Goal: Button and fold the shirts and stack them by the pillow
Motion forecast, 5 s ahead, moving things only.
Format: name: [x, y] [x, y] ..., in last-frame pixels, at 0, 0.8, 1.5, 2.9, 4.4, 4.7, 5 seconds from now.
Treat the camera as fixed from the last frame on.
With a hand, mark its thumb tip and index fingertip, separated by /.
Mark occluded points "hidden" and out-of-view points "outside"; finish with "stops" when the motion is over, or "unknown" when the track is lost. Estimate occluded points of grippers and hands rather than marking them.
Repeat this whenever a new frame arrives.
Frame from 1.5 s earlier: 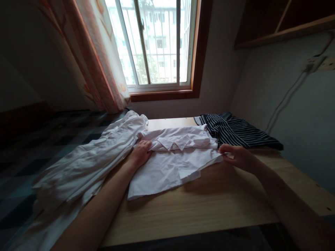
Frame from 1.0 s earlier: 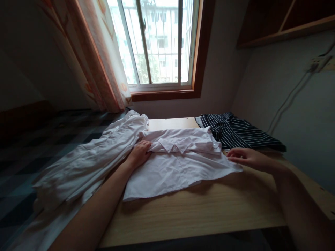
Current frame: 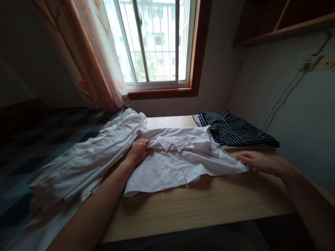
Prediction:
left hand: [149, 149]/[151, 144] [195, 173]/[193, 175] [189, 188]/[189, 188] [155, 149]/[155, 149] [166, 178]/[164, 175] [159, 160]/[162, 160] [156, 189]/[168, 187]
right hand: [233, 157]/[238, 165] [224, 147]/[227, 149] [222, 157]/[221, 159] [196, 153]/[194, 147] [202, 173]/[195, 169] [209, 156]/[198, 152] [209, 184]/[198, 183]

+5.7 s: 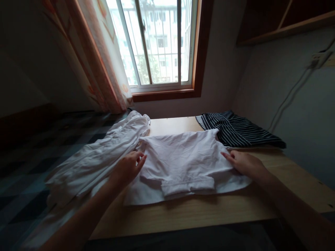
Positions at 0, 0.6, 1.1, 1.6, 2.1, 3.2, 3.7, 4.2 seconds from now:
left hand: [147, 157]/[145, 162] [143, 163]/[139, 172] [166, 142]/[165, 146] [173, 147]/[172, 141] [173, 148]/[170, 141] [155, 145]/[152, 139] [163, 146]/[162, 140] [173, 155]/[170, 147]
right hand: [222, 154]/[231, 162] [226, 160]/[230, 167] [193, 143]/[193, 145] [175, 149]/[172, 143] [185, 141]/[187, 136] [199, 137]/[203, 134] [199, 137]/[203, 132] [187, 139]/[187, 134]

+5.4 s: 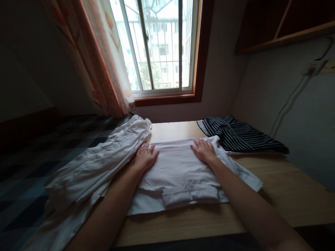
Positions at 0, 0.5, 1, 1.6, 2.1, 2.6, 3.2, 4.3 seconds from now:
right hand: [192, 146]/[194, 140] [200, 143]/[204, 139] [201, 142]/[206, 140] [180, 168]/[178, 158] [198, 168]/[193, 158] [219, 159]/[216, 154] [220, 152]/[229, 161] [218, 148]/[214, 152]

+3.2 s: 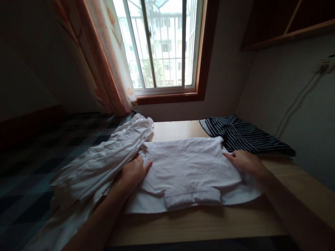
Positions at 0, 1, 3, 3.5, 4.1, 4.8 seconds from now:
white collared shirt: [187, 172] [188, 174] [242, 134] [242, 134] [242, 133] [245, 133]
left hand: [150, 162]/[141, 163] [157, 162]/[155, 161] [206, 143]/[204, 140] [186, 155]/[185, 152] [185, 157]/[185, 152] [185, 157]/[185, 154]
right hand: [223, 153]/[231, 162] [221, 149]/[216, 153] [246, 139]/[252, 136] unknown

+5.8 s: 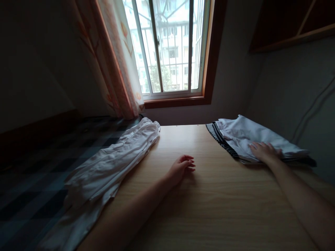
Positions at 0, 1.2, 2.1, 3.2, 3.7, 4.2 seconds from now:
crumpled white shirt: [114, 163] [114, 162] [146, 172] [182, 182] [181, 182] [191, 185]
left hand: [194, 162]/[193, 160] [153, 140]/[153, 141] [222, 199]/[229, 203] [155, 157]/[151, 155] [152, 139]/[151, 133] [186, 223]/[182, 223]
right hand: [250, 142]/[252, 143] [200, 167]/[197, 162] [201, 164]/[201, 169] [232, 144]/[228, 147] unknown

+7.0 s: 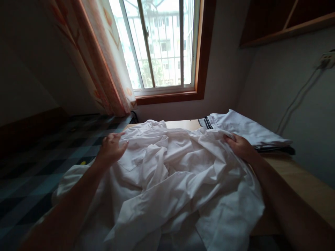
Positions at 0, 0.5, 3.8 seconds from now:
crumpled white shirt: [178, 183] [179, 185] [206, 198]
left hand: [128, 141]/[126, 134] [163, 159]/[151, 150] [183, 227]/[179, 227]
right hand: [224, 137]/[221, 138] [201, 153]/[201, 143] [209, 157]/[207, 156]

